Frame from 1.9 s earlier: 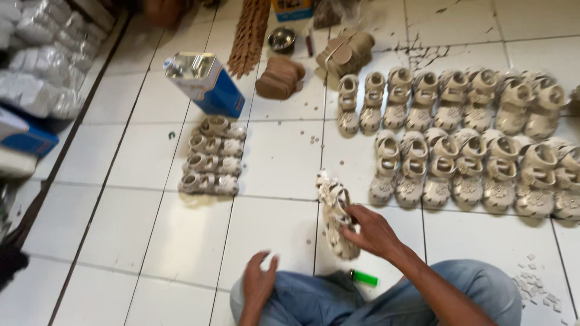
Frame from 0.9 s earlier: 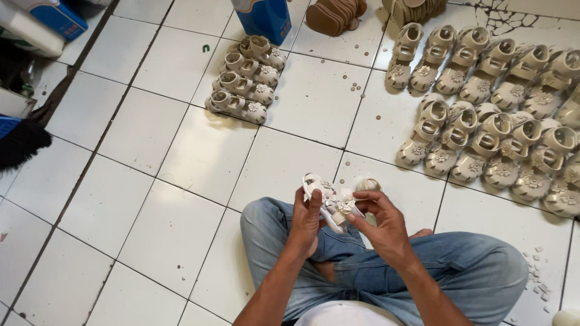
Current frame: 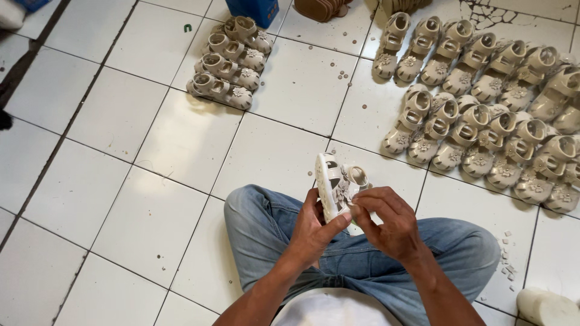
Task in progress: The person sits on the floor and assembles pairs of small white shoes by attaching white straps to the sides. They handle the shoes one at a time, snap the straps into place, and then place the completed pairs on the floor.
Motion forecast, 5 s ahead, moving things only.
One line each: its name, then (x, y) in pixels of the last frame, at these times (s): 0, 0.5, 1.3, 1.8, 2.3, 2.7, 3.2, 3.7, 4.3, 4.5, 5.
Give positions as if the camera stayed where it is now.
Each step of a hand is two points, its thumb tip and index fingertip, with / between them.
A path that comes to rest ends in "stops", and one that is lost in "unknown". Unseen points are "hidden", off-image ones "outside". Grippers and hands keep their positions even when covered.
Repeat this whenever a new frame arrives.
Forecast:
small white flower sandal: (333, 188) (328, 184) (342, 199) (326, 209) (325, 218) (325, 220) (335, 213) (334, 212) (341, 213) (339, 213) (344, 217)
left hand: (348, 216)/(334, 191) (342, 208)/(333, 186) (337, 227)/(345, 203) (314, 235)/(332, 213) (313, 243)/(329, 220) (315, 245)/(330, 221) (328, 240)/(334, 216) (336, 240)/(335, 209) (346, 242)/(337, 207) (346, 243)/(337, 208) (338, 235)/(344, 217)
right hand: (353, 206)/(357, 203) (350, 197)/(347, 192) (399, 175)/(389, 176) (394, 203)/(382, 194) (383, 223)/(379, 209) (385, 224)/(382, 215) (397, 212)/(401, 199) (348, 249)/(348, 236) (351, 242)/(352, 234) (353, 239)/(351, 228) (367, 240)/(360, 226)

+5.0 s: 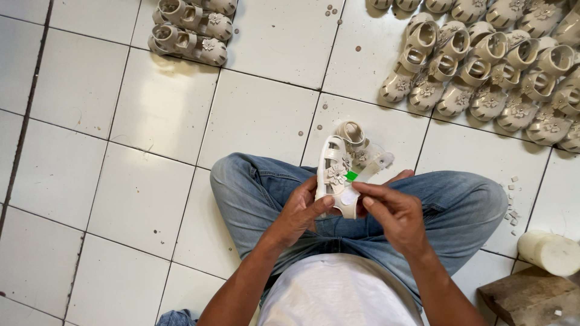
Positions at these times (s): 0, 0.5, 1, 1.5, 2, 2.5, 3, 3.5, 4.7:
small white flower sandal: (337, 177) (342, 179) (342, 184) (347, 192) (348, 200) (345, 206) (333, 193) (322, 201) (285, 117)
small white flower sandal: (356, 142) (356, 142) (356, 142) (356, 142) (356, 142) (356, 142) (356, 142) (356, 142) (341, 160)
left hand: (331, 199)/(338, 176) (338, 202)/(342, 178) (327, 198)/(334, 173) (332, 197)/(344, 185) (335, 202)/(347, 193) (332, 194)/(341, 215) (307, 178)/(334, 164) (303, 159)/(344, 177) (334, 150)/(332, 137)
right hand: (363, 200)/(355, 185) (363, 194)/(354, 190) (383, 199)/(390, 188) (361, 225)/(366, 208) (354, 234)/(350, 219) (346, 229)/(342, 214) (350, 187)/(350, 176) (347, 184)/(344, 165) (356, 164)/(367, 154)

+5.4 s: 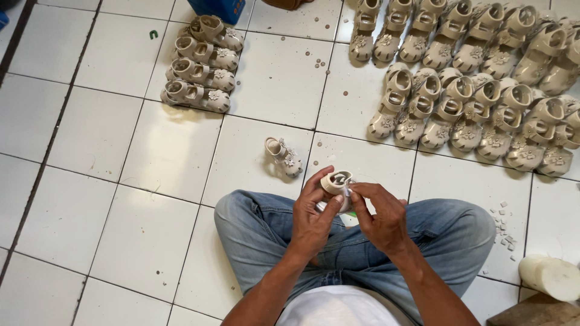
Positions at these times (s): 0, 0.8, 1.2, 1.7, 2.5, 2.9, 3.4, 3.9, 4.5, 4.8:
small white flower sandal: (339, 188) (346, 187) (355, 212) (349, 217) (350, 204) (348, 213) (349, 219) (343, 214) (343, 211) (329, 217)
left hand: (340, 198)/(345, 190) (340, 198)/(344, 194) (327, 193)/(326, 204) (335, 198)/(337, 207) (339, 203)/(342, 209) (332, 200)/(337, 207) (327, 203)/(333, 211) (327, 201)/(334, 208) (338, 203)/(329, 186) (312, 188)/(328, 191)
right hand: (352, 194)/(353, 188) (390, 173)/(382, 175) (392, 177)/(391, 170) (361, 208)/(358, 191) (345, 212)/(352, 192) (353, 208)/(352, 187) (350, 216)/(348, 207) (347, 215)/(348, 209) (355, 204)/(347, 206) (363, 238)/(356, 208)

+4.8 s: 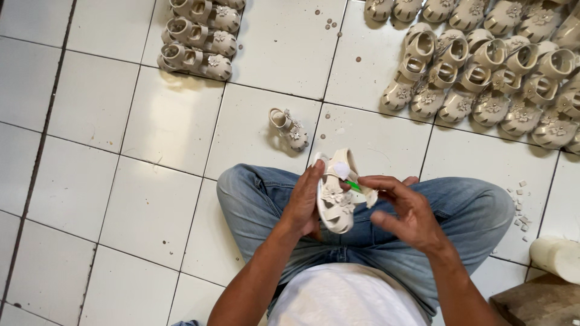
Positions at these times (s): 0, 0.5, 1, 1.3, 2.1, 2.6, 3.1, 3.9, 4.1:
small white flower sandal: (289, 129) (289, 129) (289, 129) (289, 129) (289, 129) (289, 129) (289, 129) (294, 122) (307, 127)
small white flower sandal: (336, 194) (330, 188) (320, 189) (321, 190) (333, 194) (340, 194) (338, 201) (357, 147) (357, 151)
left hand: (319, 162)/(336, 166) (314, 166)/(317, 152) (298, 159)/(316, 154) (301, 163)/(314, 156) (326, 171)/(328, 160) (337, 182)/(330, 158) (322, 168)/(341, 169) (308, 136)/(278, 110) (302, 147)/(300, 111)
right hand: (372, 217)/(366, 185) (371, 200)/(374, 174) (376, 190)/(366, 176) (376, 191)/(368, 180) (368, 198)/(363, 184) (365, 195)/(367, 187) (353, 192)/(359, 179) (357, 163)/(368, 125) (362, 169)/(368, 131)

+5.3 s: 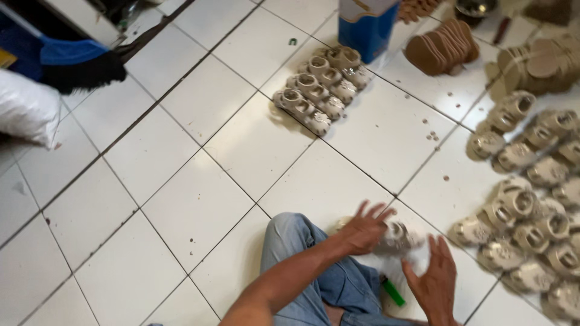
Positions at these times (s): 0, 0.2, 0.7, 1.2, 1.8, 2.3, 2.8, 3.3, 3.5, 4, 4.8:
small white flower sandal: (355, 228) (321, 197) (269, 124) (282, 120) stops
small white flower sandal: (399, 238) (322, 162) (295, 140) (306, 136) stops
small white flower sandal: (523, 99) (523, 99) (523, 99) (523, 99) (523, 99) (523, 99) (499, 117) (384, 232) (384, 240) (375, 241) (383, 252)
small white flower sandal: (497, 129) (497, 129) (497, 129) (497, 129) (497, 129) (497, 129) (482, 151) (419, 288) (421, 306) (429, 303) (442, 284)
left hand: (379, 238)/(383, 230) (335, 172)/(323, 171) (296, 115)/(288, 121) (308, 132)/(298, 124) (364, 282)/(358, 268) (373, 276)/(365, 260) (383, 257)/(378, 234) (385, 238)/(392, 218) (391, 233)/(395, 228) (363, 224)/(373, 227) (380, 239)/(389, 238)
right hand: (404, 259)/(432, 232) (413, 249)/(447, 231) (403, 240)/(431, 222) (408, 254)/(427, 235) (408, 262)/(416, 250) (465, 168)/(492, 156) (471, 150)/(493, 133) (417, 300)/(424, 269) (418, 308)/(448, 266) (411, 297)/(435, 267) (411, 292)/(426, 264)

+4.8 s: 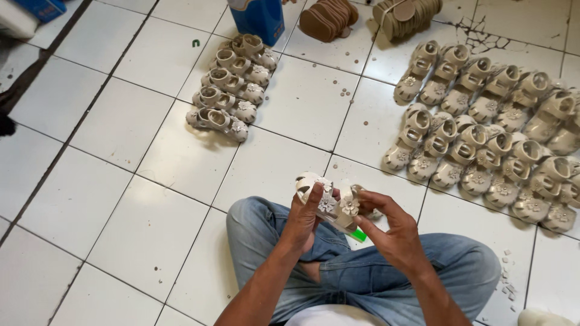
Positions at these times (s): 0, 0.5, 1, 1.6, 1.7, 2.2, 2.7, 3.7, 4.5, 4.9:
small white flower sandal: (327, 200) (339, 195) (349, 203) (349, 212) (350, 214) (358, 214) (359, 205) (339, 211) (342, 214) (338, 208)
left hand: (317, 187)/(327, 186) (356, 220)/(339, 183) (366, 231)/(349, 200) (358, 234)/(352, 207) (361, 236)/(356, 210) (366, 243)/(359, 210) (369, 233)/(360, 200) (345, 225)/(342, 205) (340, 210)/(343, 208) (346, 210)/(339, 201)
right hand: (358, 223)/(362, 195) (366, 225)/(376, 197) (373, 228)/(381, 221) (367, 239)/(366, 223) (367, 234)/(367, 224) (394, 213)/(385, 214) (402, 201)/(392, 201) (370, 231)/(365, 220) (364, 231)/(358, 231) (353, 228)/(353, 222)

